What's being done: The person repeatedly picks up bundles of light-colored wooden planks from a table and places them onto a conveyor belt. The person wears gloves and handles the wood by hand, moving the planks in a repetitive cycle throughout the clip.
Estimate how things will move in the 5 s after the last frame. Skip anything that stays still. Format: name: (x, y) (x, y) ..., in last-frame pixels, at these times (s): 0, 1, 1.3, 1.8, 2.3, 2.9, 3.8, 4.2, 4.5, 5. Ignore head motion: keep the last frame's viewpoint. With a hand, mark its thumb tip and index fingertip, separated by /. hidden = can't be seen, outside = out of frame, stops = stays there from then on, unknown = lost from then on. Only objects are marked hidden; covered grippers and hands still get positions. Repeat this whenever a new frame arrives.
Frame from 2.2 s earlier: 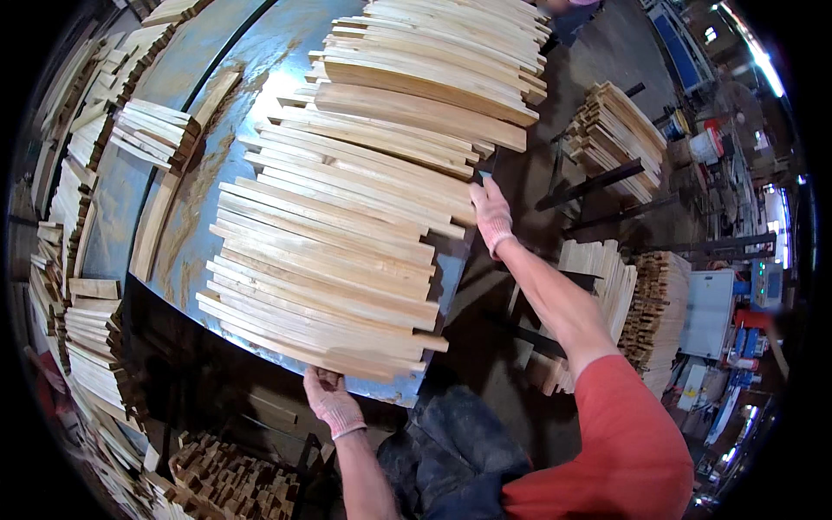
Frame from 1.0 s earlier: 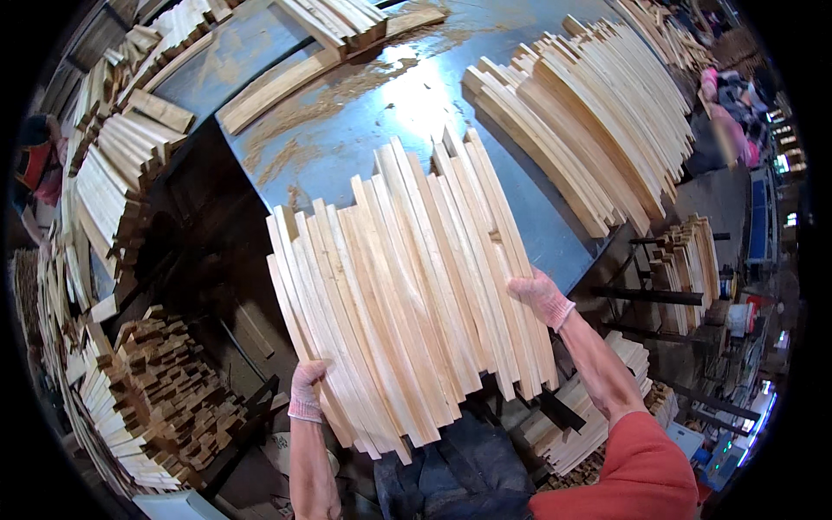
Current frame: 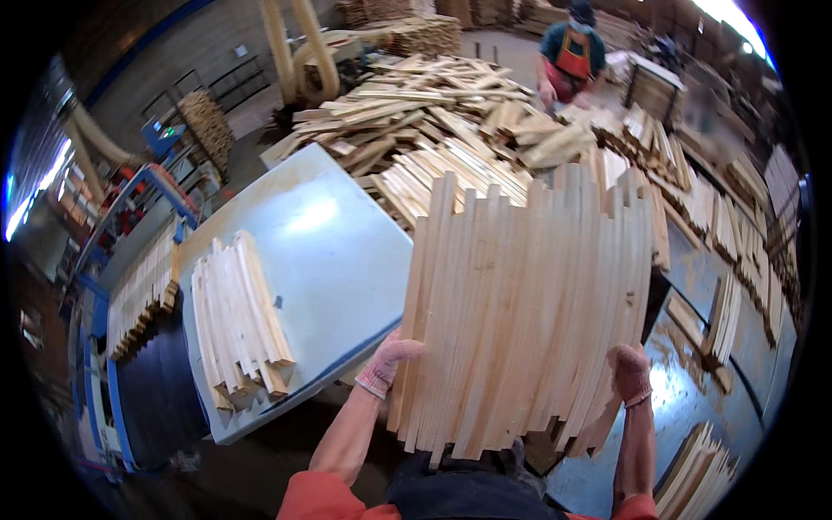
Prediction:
wide bundle of uneven pale planks: (523, 312) (349, 254) (347, 248) (330, 260) (309, 276) (312, 272) (315, 273) (310, 278) (299, 280) (291, 279)
small batch of pale planks: (238, 318) (238, 318) (238, 318) (240, 336) (217, 336) (211, 321) (218, 323) (215, 331) (203, 330) (203, 337)
left hand: (419, 347)/(431, 328) (275, 299)/(289, 304) (275, 281)/(270, 297) (204, 341)/(185, 355) (197, 367)/(194, 381) (194, 361)/(178, 374) (214, 355)/(197, 364) (222, 366)/(205, 375) (220, 351)/(202, 359) (219, 347)/(201, 357)
right hand: (619, 349)/(612, 337) (408, 215)/(415, 216) (397, 207)/(404, 210) (399, 214)/(401, 216) (353, 231)/(357, 231) (345, 225)/(364, 220) (358, 220)/(362, 216) (363, 224)/(362, 219) (372, 216)/(369, 212) (375, 215)/(373, 212)

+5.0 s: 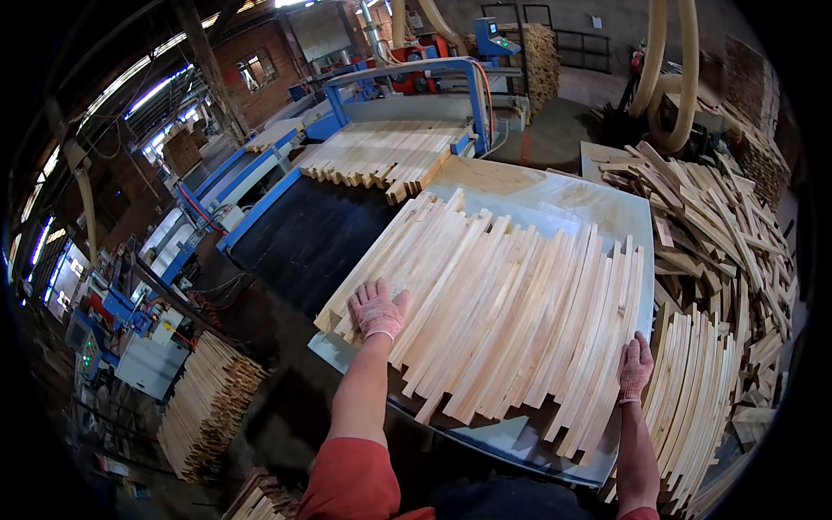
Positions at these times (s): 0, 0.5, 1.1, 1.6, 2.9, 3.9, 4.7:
wide bundle of uneven pale planks: (526, 318) (528, 320) (525, 321) (527, 320) (540, 326) (541, 328) (532, 327)

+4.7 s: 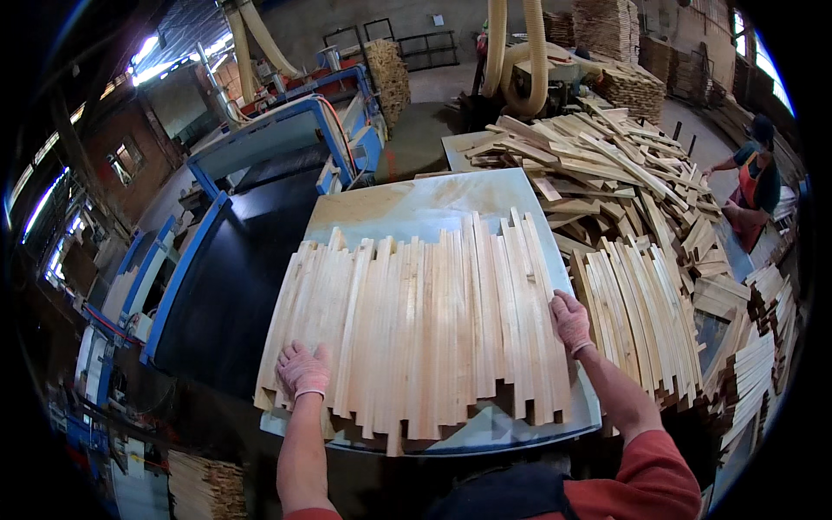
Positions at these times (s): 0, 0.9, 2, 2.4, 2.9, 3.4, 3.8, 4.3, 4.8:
wide bundle of uneven pale planks: (455, 325) (422, 326) (233, 317) (203, 305) (204, 311) hidden hidden hidden hidden
small batch of pale planks: (312, 325) (290, 320) (165, 297) (145, 286) (139, 301) hidden hidden hidden hidden
left hand: (321, 349)/(295, 345) (304, 350)/(283, 333) (196, 324)/(187, 313) (179, 320)/(167, 317) (189, 290)/(196, 280) (390, 486)/(410, 486) (505, 511)/(508, 507) (664, 482)/(664, 480) (734, 378)/(732, 375)
right hand: (554, 301)/(556, 293) (566, 311)/(584, 303) (361, 334)/(365, 327) (258, 314)/(280, 318) (244, 362)/(256, 362) outside outside (637, 510)/(629, 512) (734, 431)/(734, 441)

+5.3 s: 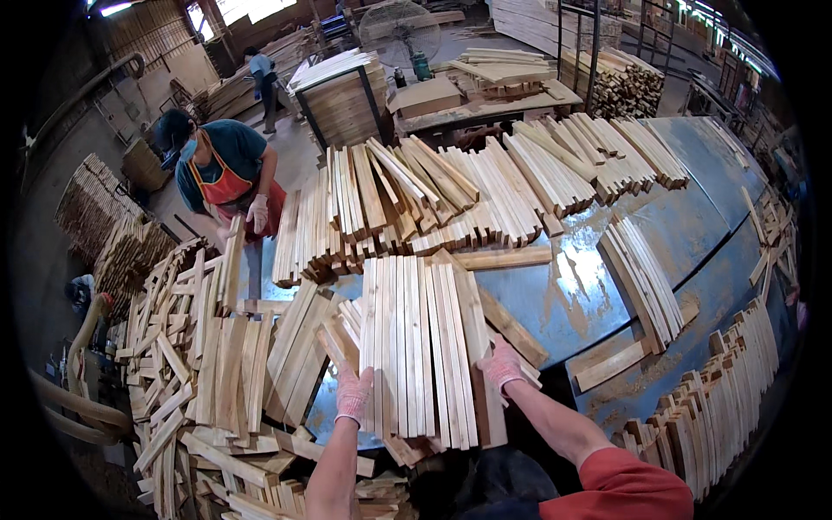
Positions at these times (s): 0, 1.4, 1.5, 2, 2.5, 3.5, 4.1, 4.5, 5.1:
neat narrow bundle of pale planks: (416, 348) (353, 422) (329, 463) outside hidden hidden hidden hidden hidden
left hand: (370, 371)/(347, 366) (348, 468)/(310, 444) (338, 510)/(293, 486) unknown
right hand: (479, 361)/(490, 348) (393, 412)/(407, 373) (375, 440)/(384, 402) outside unknown

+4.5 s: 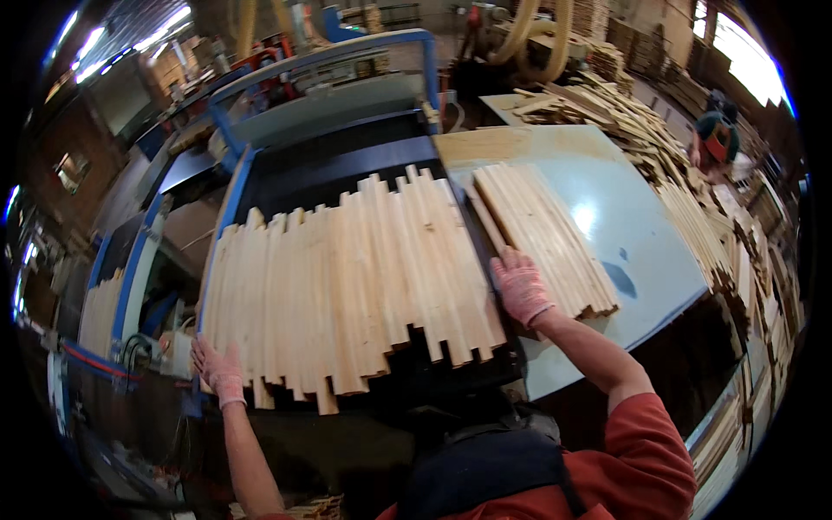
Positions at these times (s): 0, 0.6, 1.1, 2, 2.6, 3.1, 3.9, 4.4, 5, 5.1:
wide bundle of uneven pale planks: (377, 279) (389, 276) (386, 145) stops
small batch of pale planks: (247, 305) (274, 179) stops
layered bundle of pale and tan planks: hidden hidden hidden hidden (713, 454) (713, 454) (713, 454) (708, 472) (719, 468) (719, 467)
left hand: (231, 345)/(197, 334) (188, 352)/(158, 344) (266, 400)/(285, 394) (405, 444)/(407, 449) (489, 408)/(484, 413) (555, 397)/(550, 400) (690, 422)/(680, 421) (693, 470)/(691, 461) (703, 479)/(699, 469) (705, 476)/(701, 465)
right hand: (504, 277)/(498, 257) (490, 262)/(496, 246) (486, 248)/(498, 238) (488, 327)/(490, 308) (582, 426)/(579, 425) (601, 473)/(591, 480) (647, 504)/(637, 511) outside outside outside

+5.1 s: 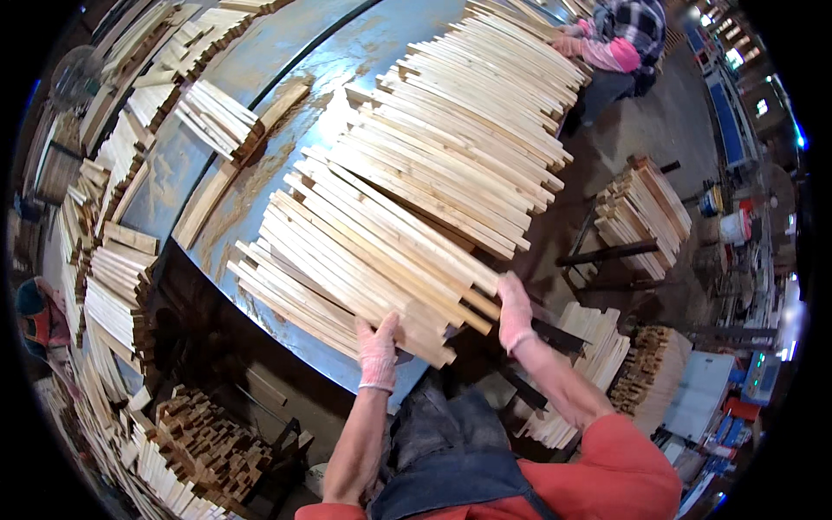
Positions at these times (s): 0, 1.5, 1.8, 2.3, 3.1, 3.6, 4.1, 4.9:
layered bundle of pale and tan planks: (364, 264) (340, 278) (333, 292) (317, 300) (330, 390) (292, 470) outside outside
left hand: (394, 313)/(371, 308) (308, 335)/(315, 328) (292, 343)/(304, 333) (254, 336)/(271, 326) (301, 415)/(321, 399) (290, 515)/(289, 499) outside outside
right hand: (502, 278)/(502, 274) (451, 277)/(470, 256) (439, 308)/(450, 288) (354, 255)/(360, 230) (361, 339)/(362, 318) (267, 431)/(254, 413) outside outside

